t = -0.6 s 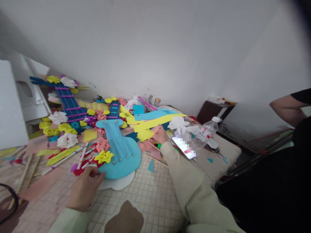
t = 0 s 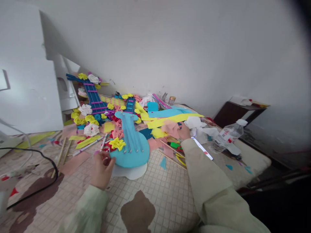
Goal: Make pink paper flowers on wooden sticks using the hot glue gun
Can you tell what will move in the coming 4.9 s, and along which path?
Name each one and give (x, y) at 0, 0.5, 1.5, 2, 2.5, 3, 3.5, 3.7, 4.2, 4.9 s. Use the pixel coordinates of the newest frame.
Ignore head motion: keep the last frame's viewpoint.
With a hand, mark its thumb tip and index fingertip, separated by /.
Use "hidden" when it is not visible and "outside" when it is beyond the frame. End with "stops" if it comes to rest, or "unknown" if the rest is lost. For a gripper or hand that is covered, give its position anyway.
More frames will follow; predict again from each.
light blue paper guitar: (131, 142) (127, 135) (101, 119) (111, 127) (129, 143) (128, 141) stops
pink folded paper flower: hidden hidden hidden (124, 179) (152, 148) (124, 166) (125, 167) (124, 166) (123, 165) (129, 161)
left hand: (116, 157)/(108, 156) (101, 152)/(97, 151) (74, 148)/(62, 147) (91, 150)/(82, 150) (107, 154)/(106, 150) (127, 165)/(127, 161) (124, 161)/(124, 161) (123, 160)/(121, 156) (119, 158)/(118, 158) (123, 164)/(122, 161)
right hand: (177, 125)/(178, 123) (161, 135)/(159, 135) (123, 133)/(124, 130) (131, 172)/(131, 173) (154, 150)/(154, 150) (122, 166)/(122, 169) (126, 169)/(122, 174) (124, 174)/(119, 175) (126, 170)/(121, 167) (134, 162)/(131, 163)

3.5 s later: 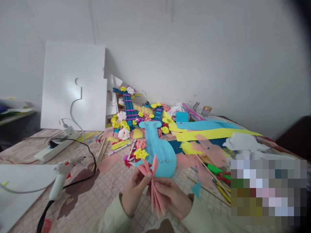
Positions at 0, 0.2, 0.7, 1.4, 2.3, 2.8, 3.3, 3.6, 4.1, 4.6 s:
pink folded paper flower: (154, 181) (153, 179) (151, 178) (158, 175) (158, 177) (156, 180) stops
left hand: (154, 173)/(152, 173) (153, 172)/(150, 166) (149, 169)/(146, 167) (152, 176)/(151, 172) (155, 183)/(157, 177) (154, 182)/(156, 181) (156, 183)/(156, 180) (155, 182)/(157, 179) (155, 183)/(158, 184) (155, 182)/(158, 180)
right hand: (156, 184)/(150, 189) (154, 191)/(147, 188) (154, 185)/(149, 179) (164, 177)/(159, 177) (161, 179)/(158, 177) (159, 181)/(158, 174) (160, 180)/(157, 180) stops

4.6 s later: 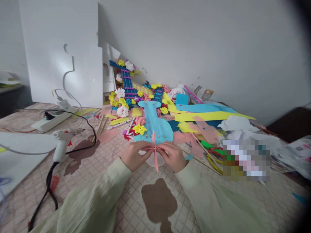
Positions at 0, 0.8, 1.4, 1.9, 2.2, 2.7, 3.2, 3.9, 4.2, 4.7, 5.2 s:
pink folded paper flower: (155, 149) (157, 144) (158, 156) (155, 162) (153, 162) (153, 166) stops
left hand: (153, 150)/(155, 148) (153, 147)/(146, 138) (155, 147)/(155, 142) (158, 153)/(156, 151) (157, 153)/(154, 149) (157, 162)/(155, 157) (155, 161)/(157, 155) (157, 167)/(159, 161) (157, 164)/(158, 153) (157, 162)/(157, 155) (157, 164)/(156, 159)
right hand: (157, 149)/(154, 150) (159, 145)/(157, 143) (167, 142)/(162, 134) (160, 157)/(156, 146) (160, 160)/(158, 150) (160, 171)/(161, 161) (159, 168)/(163, 161) (159, 166)/(163, 160) stops

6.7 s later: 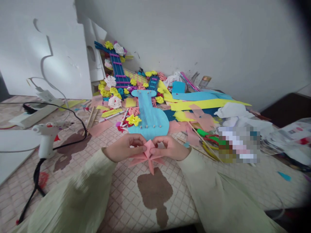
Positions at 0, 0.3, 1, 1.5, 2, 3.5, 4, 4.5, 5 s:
pink folded paper flower: (148, 156) (150, 155) (155, 147) (154, 147) (153, 146) (151, 147) stops
thin wooden stick: (202, 153) (202, 153) (206, 153) (208, 153) (216, 142) (148, 138) (151, 138) stops
left hand: (148, 150)/(147, 150) (148, 151)/(145, 150) (150, 145)/(147, 144) (151, 144)/(147, 143) (151, 143)/(149, 141) stops
right hand: (151, 153)/(153, 152) (150, 151)/(154, 152) (171, 137)/(169, 137) (205, 151)/(203, 154) (207, 133)/(200, 131) (160, 138)/(157, 140) (158, 141)/(151, 138) (160, 140)/(150, 141) (155, 142)/(152, 141)

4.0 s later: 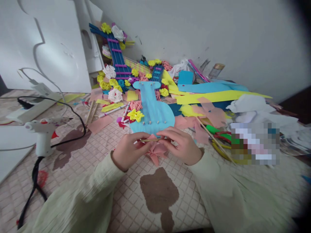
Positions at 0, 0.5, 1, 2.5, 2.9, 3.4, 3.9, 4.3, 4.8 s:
pink folded paper flower: (155, 149) (156, 149) (156, 149) (155, 149) (153, 151) (151, 148) (153, 148) (153, 147) (155, 157)
thin wooden stick: (155, 140) (156, 139) (158, 140) (160, 140) (164, 142) (163, 144) (161, 142) (158, 140) (168, 147)
left hand: (153, 143)/(154, 141) (155, 143)/(154, 141) (153, 143)/(154, 141) (156, 145)/(154, 136) (156, 143)/(155, 146) (153, 138)/(153, 142) (156, 146)/(155, 145) (155, 144)/(153, 134) (155, 143)/(155, 145)
right hand: (163, 140)/(155, 137) (165, 140)/(154, 141) (159, 142)/(157, 140) (159, 141)/(159, 134) (157, 145)/(160, 142) (156, 145)/(156, 147) (159, 141)/(156, 142) (160, 140)/(157, 141) (165, 139)/(157, 149)

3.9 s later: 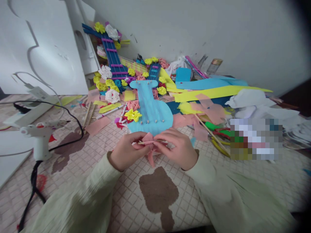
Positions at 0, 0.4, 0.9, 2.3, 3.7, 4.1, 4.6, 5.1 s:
pink folded paper flower: (150, 148) (150, 147) (152, 157) (150, 160) (150, 150) (151, 150) (152, 150) (153, 151)
thin wooden stick: (157, 142) (155, 140) (165, 146) (167, 152) (156, 140) stops
left hand: (153, 145)/(153, 144) (152, 144)/(151, 134) (153, 142)/(153, 145) (152, 140)/(152, 145) (150, 138)/(152, 140) (151, 142)/(153, 140) (152, 144)/(152, 143) (153, 147)/(153, 144)
right hand: (157, 141)/(154, 142) (158, 140)/(154, 140) (162, 138)/(155, 149) (160, 150)/(158, 149) (161, 140)/(159, 142) (160, 141)/(158, 142) (157, 141)/(154, 142) (155, 142)/(155, 144)

